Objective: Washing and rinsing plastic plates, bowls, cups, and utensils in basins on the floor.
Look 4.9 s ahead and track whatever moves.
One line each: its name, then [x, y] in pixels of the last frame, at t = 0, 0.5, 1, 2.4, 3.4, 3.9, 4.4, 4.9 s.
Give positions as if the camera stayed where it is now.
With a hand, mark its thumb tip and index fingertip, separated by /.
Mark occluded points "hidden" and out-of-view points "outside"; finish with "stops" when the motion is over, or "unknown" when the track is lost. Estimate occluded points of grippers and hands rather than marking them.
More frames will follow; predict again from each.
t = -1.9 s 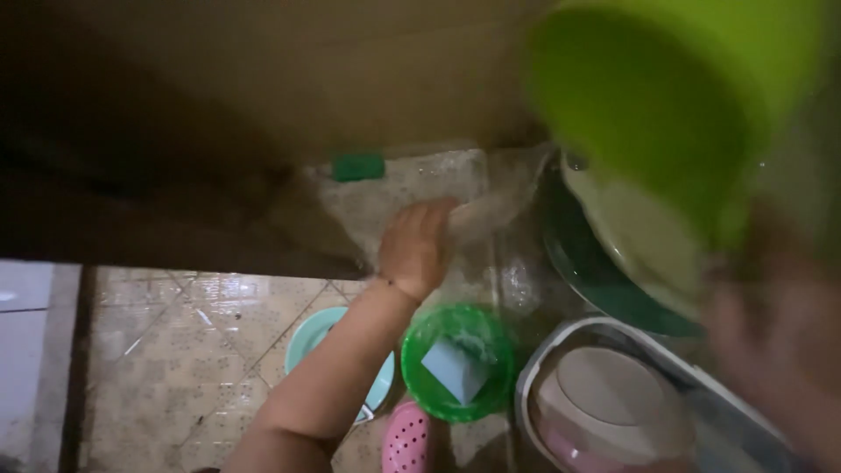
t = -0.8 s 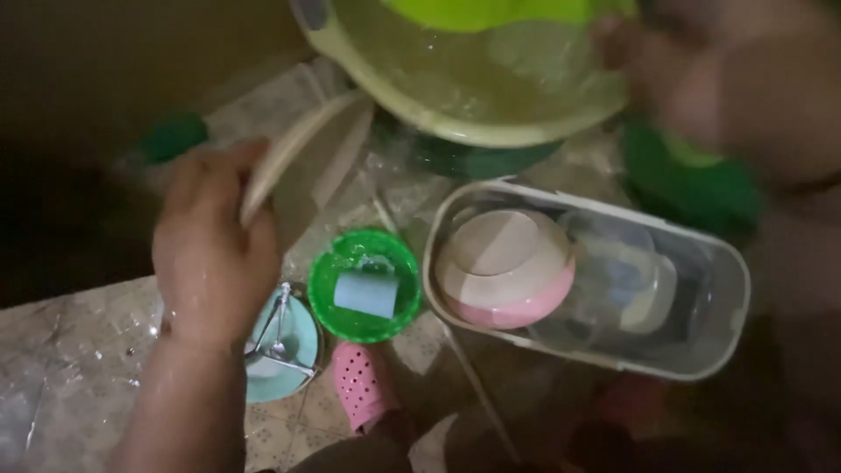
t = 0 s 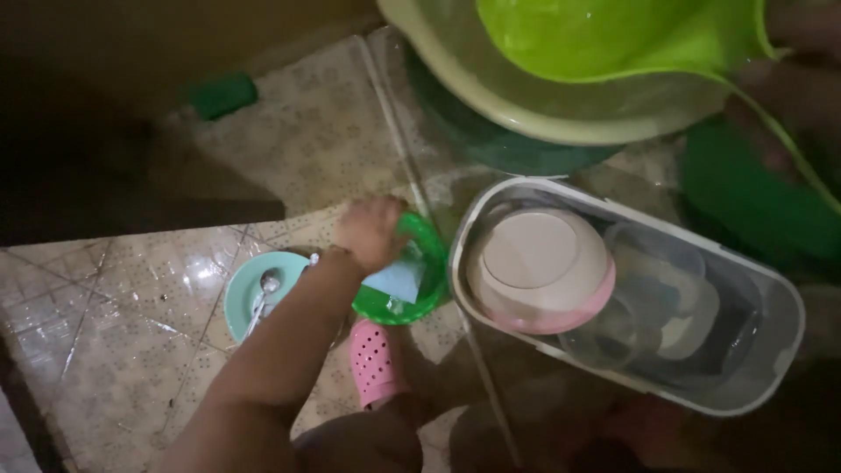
lime green water dipper: [618, 37] [494, 42] [483, 43] [580, 2] outside outside [206, 50] [666, 1]
light blue plastic cup: [397, 277] [398, 252] [354, 144] [534, 243] [516, 235] stops
green plastic bowl: [402, 279] [402, 279] [402, 279] [402, 279] [407, 263] [376, 247] [405, 211] [597, 302]
left hand: [407, 213]/[399, 193] [378, 272]/[388, 261] [357, 202]/[361, 196] [508, 278]/[518, 260] [370, 312]/[378, 304] [397, 266]/[385, 246] [389, 191]/[387, 177] [473, 266]/[490, 247]
right hand: [751, 81]/[733, 88] [660, 139]/[621, 97] [648, 145]/[605, 80] [722, 59]/outside [683, 74]/[703, 34] [504, 97]/[492, 14] [417, 145]/[411, 80] [744, 23]/outside

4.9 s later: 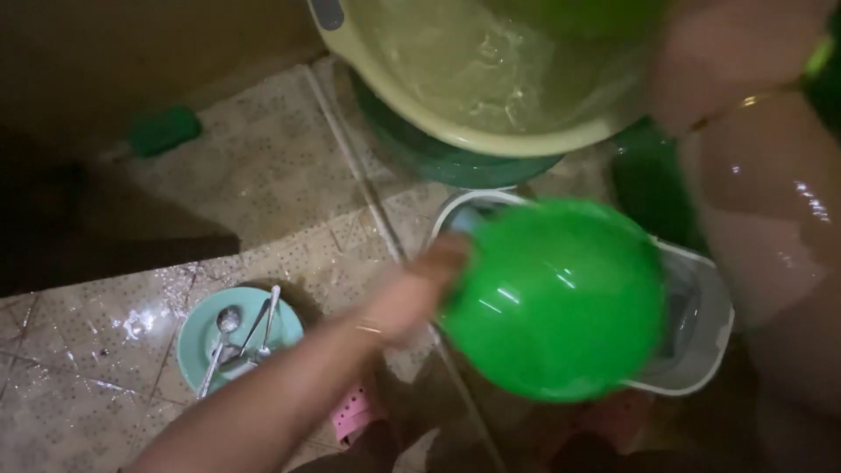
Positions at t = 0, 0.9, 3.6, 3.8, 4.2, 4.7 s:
lime green water dipper: [585, 18] hidden [587, 64] [555, 48] outside outside
green plastic bowl: [555, 300] [629, 291] stops
bunch of metal spoons: [239, 339] [239, 339] [288, 160] outside [254, 6] [282, 2]
turquoise plastic plate: [239, 342] [244, 346] [367, 246] stops
left hand: [435, 273]/[452, 254] [238, 347]/[234, 330] [373, 241]/[372, 239] [388, 208]/[388, 209] [352, 66]/[359, 59] [321, 19]/[333, 20]

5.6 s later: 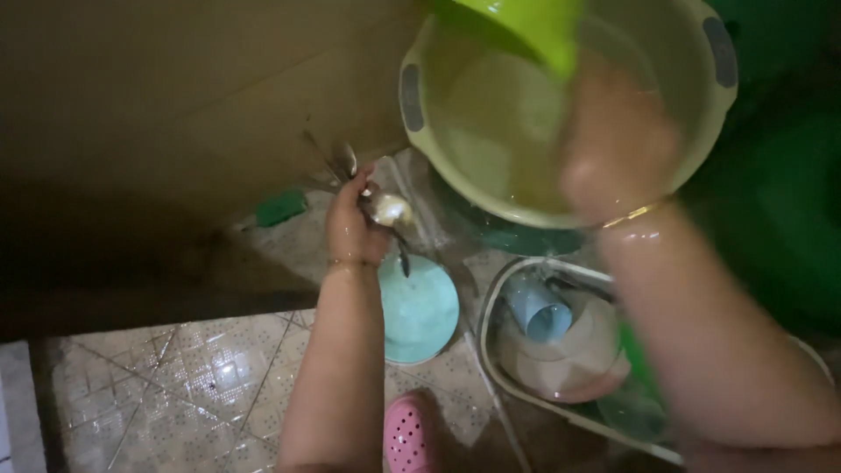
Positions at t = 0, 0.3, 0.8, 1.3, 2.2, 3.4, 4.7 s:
lime green water dipper: [515, 29] [530, 46] outside [546, 55] [403, 23] [510, 108] [439, 93]
bunch of metal spoons: [374, 200] [381, 181] [400, 111] [402, 113] [428, 129] [529, 328] [529, 328]
turquoise plastic plate: [410, 309] [410, 309] [410, 309] [410, 309] [410, 309] [410, 309] [392, 309]
left hand: [360, 176]/[365, 165] [370, 143]/[381, 131] [374, 60]/[395, 54] [378, 65]/[403, 68] [410, 85]/[427, 87] [390, 280]/[378, 271] [355, 321]/[337, 326]
right hand: [559, 122]/[565, 63] [573, 149]/[573, 147] [454, 46]/outside [617, 112]/[619, 97] [485, 90]/[508, 23] [585, 150]/[589, 138] [499, 159]/[487, 156]

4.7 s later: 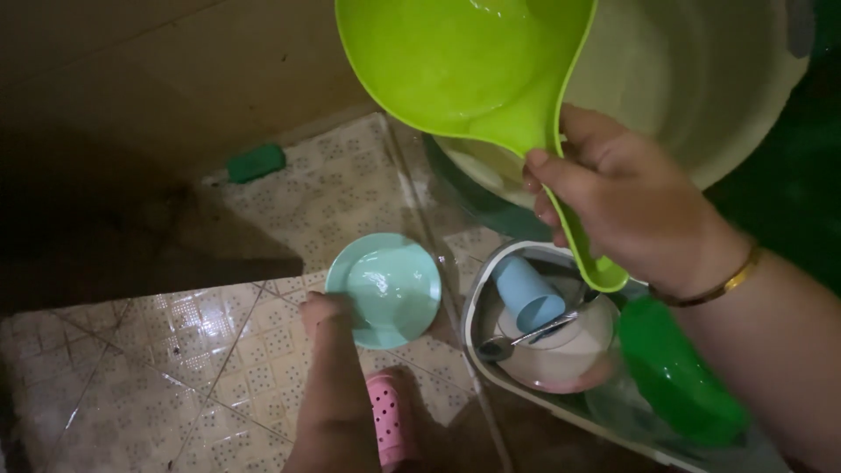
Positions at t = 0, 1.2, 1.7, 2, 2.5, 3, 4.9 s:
lime green water dipper: [467, 63] [602, 34] [517, 38] [333, 26] [682, 49] [549, 75] hidden
turquoise plastic plate: [384, 289] [383, 262] [340, 303] [382, 253] [610, 409] [591, 334] [603, 397]
turquoise plastic plate: hidden [403, 303] [403, 303] [403, 303] [403, 303] [403, 303] [425, 255]
left hand: [343, 300]/[324, 302] [347, 233]/[380, 199] [353, 221]/[368, 197] [354, 201]/[357, 162] [454, 343]/[497, 307] [556, 350]/[577, 302] [401, 262]/[415, 217]
right hand: [535, 158]/[518, 150] [691, 113]/[696, 39] [597, 138]/[589, 120] [426, 142]/[446, 79] [756, 116]/[761, 95] [642, 142]/[636, 107] unknown

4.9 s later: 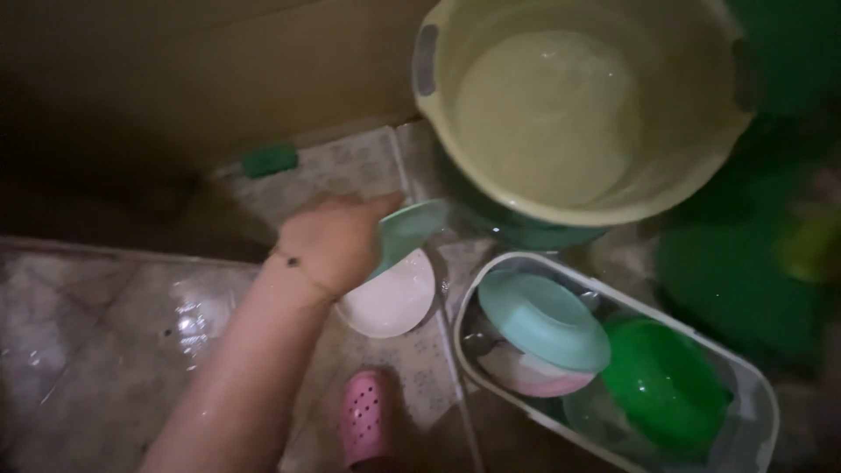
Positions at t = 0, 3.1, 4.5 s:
turquoise plastic plate: [405, 234] [525, 324] [525, 324]
beige plastic plate: [389, 292] [426, 212] [505, 332]
gray and white oblong dish tub: [615, 368] [615, 368] [594, 376]
left hand: [382, 240]/[399, 202] [407, 233]/[384, 217] [456, 274]/[442, 265]

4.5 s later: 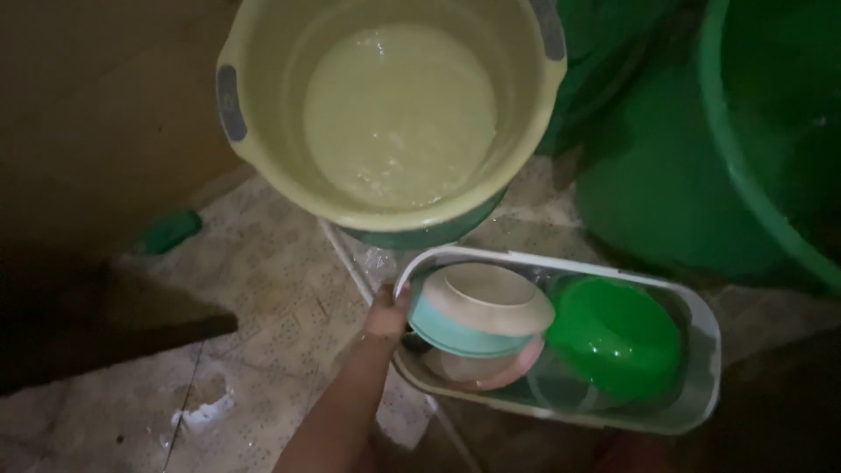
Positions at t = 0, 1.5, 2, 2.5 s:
gray and white oblong dish tub: [559, 339] [457, 378] [520, 350] [664, 237]
left hand: [406, 282]/[394, 276] [227, 390]/[232, 375] [61, 438]/[87, 398] [127, 299]/[146, 272]

